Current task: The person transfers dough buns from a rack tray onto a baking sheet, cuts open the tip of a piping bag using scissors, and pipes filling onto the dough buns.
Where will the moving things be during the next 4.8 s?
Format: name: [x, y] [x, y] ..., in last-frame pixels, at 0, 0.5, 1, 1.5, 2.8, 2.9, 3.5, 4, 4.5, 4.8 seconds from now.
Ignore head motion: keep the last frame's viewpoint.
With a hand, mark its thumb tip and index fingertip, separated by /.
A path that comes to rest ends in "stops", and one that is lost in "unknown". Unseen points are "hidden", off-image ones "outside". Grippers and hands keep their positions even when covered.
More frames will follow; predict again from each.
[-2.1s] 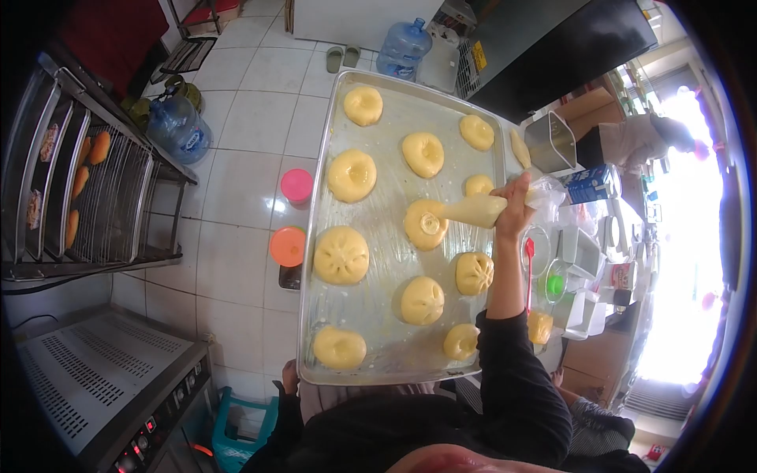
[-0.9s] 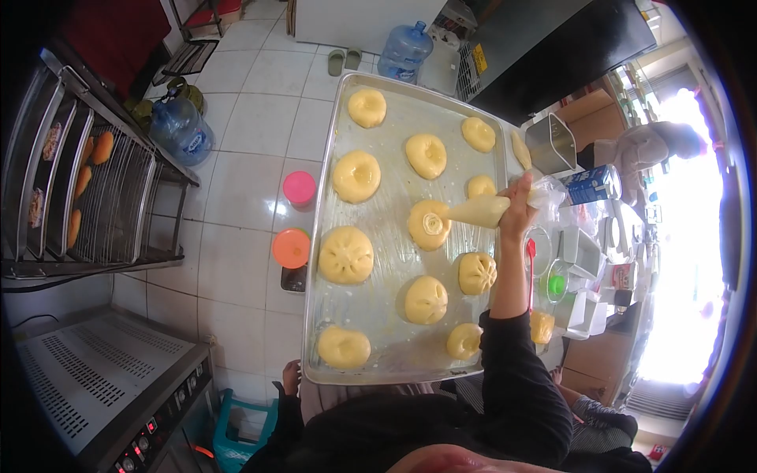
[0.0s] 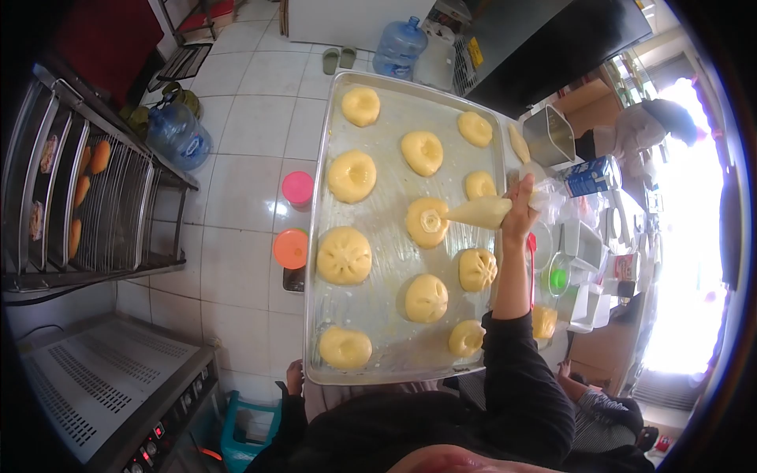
piping bag of pale cream filling: [490, 212] [496, 228] [536, 259] [411, 391] [272, 25] [297, 17] [384, 18] [468, 44] [519, 82] [512, 90]
left hand: [300, 363]/[304, 359] [302, 364]/[299, 355] [274, 404]/[247, 370] [404, 408]/[362, 365] [202, 46]/[220, 26] [213, 19]/[225, 10] outside [448, 1]/[450, 18] [528, 93]/[513, 97] [521, 108]/[500, 106]
right hand: [530, 176]/[516, 197] [542, 199]/[528, 215] [564, 244]/[557, 251] [473, 366]/[454, 360] [322, 16]/[301, 11] [341, 14]/[327, 4] [405, 27]/[399, 15] [480, 54]/[474, 40] [533, 76]/[519, 78] [531, 82]/[513, 84]

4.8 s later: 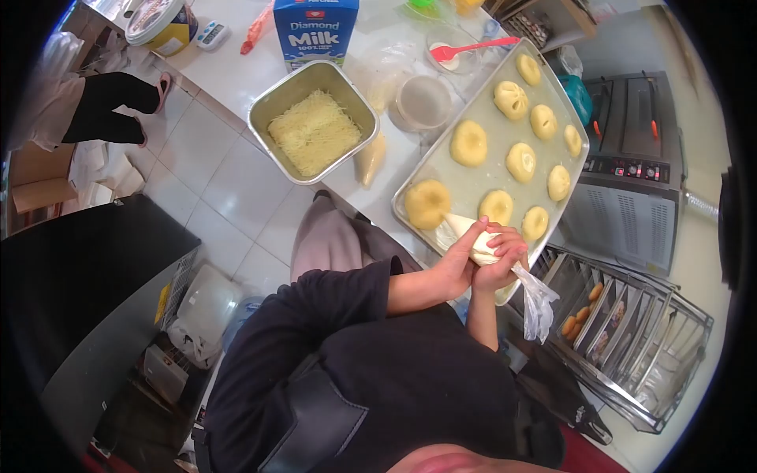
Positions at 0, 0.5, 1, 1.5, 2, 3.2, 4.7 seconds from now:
piping bag of pale cream filling: [483, 245] [474, 232] [473, 233] [470, 235] [472, 240] [473, 235] [479, 242]
left hand: [481, 216]/[498, 230] [472, 211]/[486, 214] [473, 214]/[485, 219] [469, 218]/[482, 221] [470, 225]/[484, 226] [471, 219]/[484, 219] [478, 227]/[492, 227]
right hand: [524, 249]/[498, 253] [504, 229]/[485, 228] [508, 226]/[486, 238] [508, 229]/[483, 239] [508, 231]/[484, 242] [515, 226]/[489, 237] [521, 233]/[497, 244]

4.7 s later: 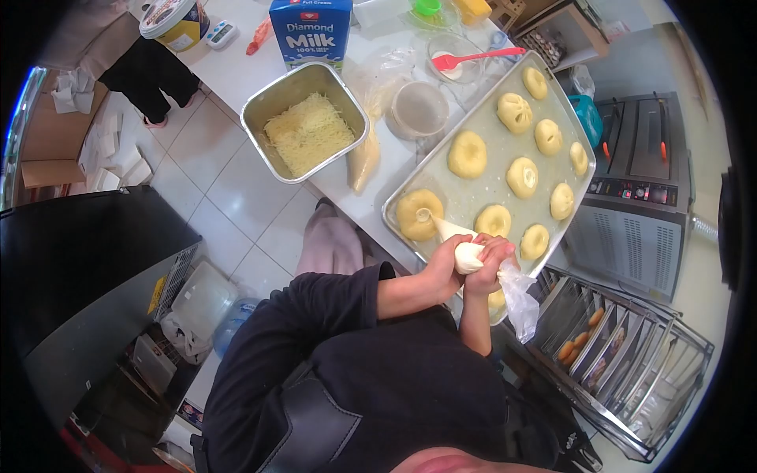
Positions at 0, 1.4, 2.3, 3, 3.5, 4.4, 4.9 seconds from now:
left hand: [469, 239]/[484, 240] [437, 227]/[450, 228] [431, 225]/[444, 226] [425, 223]/[443, 223] [462, 239]/[469, 246] [466, 240]/[475, 246] [468, 230]/[479, 237]
right hand: [512, 246]/[486, 257] [525, 268]/[498, 279] [514, 266]/[490, 278] [527, 267]/[498, 274] [516, 273]/[486, 278] [515, 261]/[489, 272] [518, 254]/[492, 264]

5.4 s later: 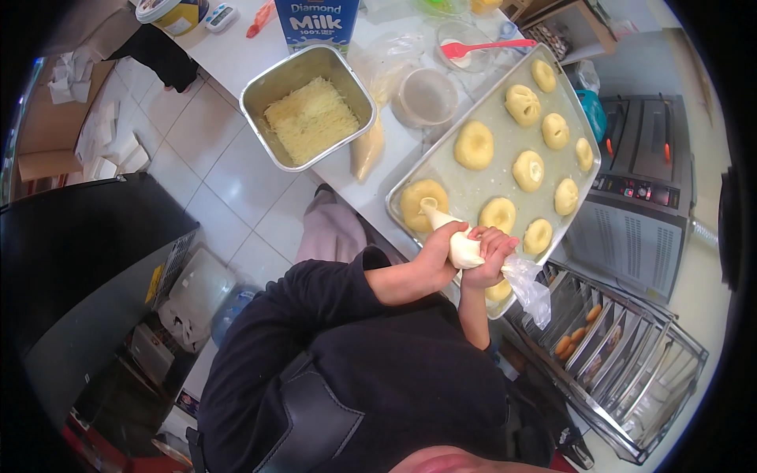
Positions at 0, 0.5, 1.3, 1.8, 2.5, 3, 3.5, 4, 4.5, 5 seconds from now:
left hand: [462, 222]/[473, 227] [471, 234]/[483, 238] [468, 219]/[477, 224] [465, 232]/[475, 235] [478, 225]/[488, 230] [463, 216]/[473, 219] [462, 232]/[472, 234] [473, 229]/[486, 234] [468, 216]/[478, 220] [459, 228]/[470, 229]

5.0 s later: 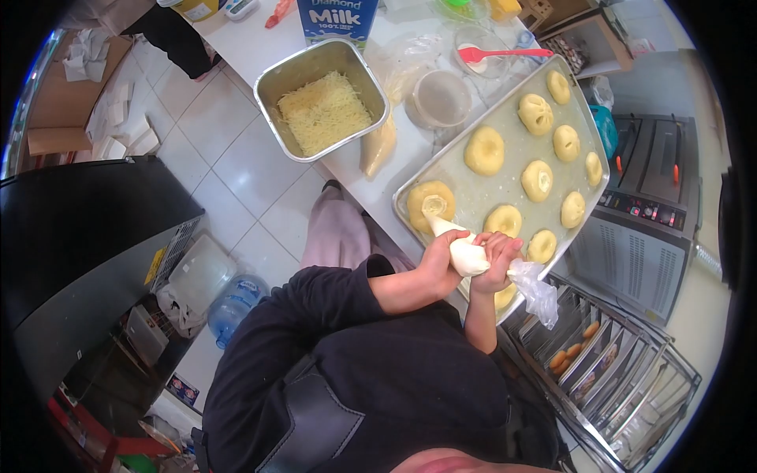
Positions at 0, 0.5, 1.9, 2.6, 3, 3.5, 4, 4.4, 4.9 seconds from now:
piping bag of pale cream filling: [468, 255] [477, 263] [480, 250] [470, 264] [482, 266] [494, 263] [472, 250] [465, 246] [464, 238]
left hand: [464, 232]/[475, 234] [474, 242]/[487, 245] [476, 228]/[490, 231] [465, 241]/[474, 242] [473, 242]/[481, 242] [490, 242]/[499, 240] [464, 221]/[484, 226] [460, 220]/[476, 226] [461, 213]/[479, 217]
right hand: [521, 242]/[494, 261] [528, 254]/[502, 271] [532, 240]/[506, 257] [517, 252]/[496, 268] [534, 268]/[514, 263] [548, 270]/[521, 267] [510, 242]/[485, 253] [497, 236]/[475, 247] [499, 224]/[478, 242]

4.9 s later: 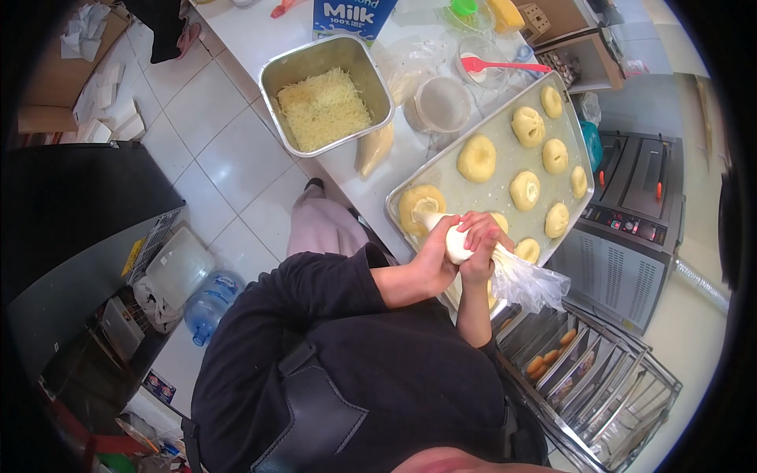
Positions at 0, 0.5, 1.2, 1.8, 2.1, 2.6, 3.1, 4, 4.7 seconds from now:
piping bag of pale cream filling: [459, 242] [463, 234] [478, 238] [475, 255] [472, 261] [465, 260] [466, 260] [479, 256] [481, 238]
left hand: [455, 218]/[473, 223] [463, 211]/[477, 217] [478, 215]/[492, 223] [475, 232]/[489, 240] [472, 239]/[484, 245] [464, 237]/[477, 245] [463, 234]/[478, 242] [478, 234]/[490, 241] [480, 214]/[492, 221]
right hand: [498, 231]/[474, 247] [506, 221]/[480, 238] [519, 228]/[493, 242] [517, 245]/[491, 260] [514, 250]/[487, 265] [508, 246]/[483, 264] [509, 246]/[484, 263] [523, 245]/[496, 262] [524, 224]/[498, 240]

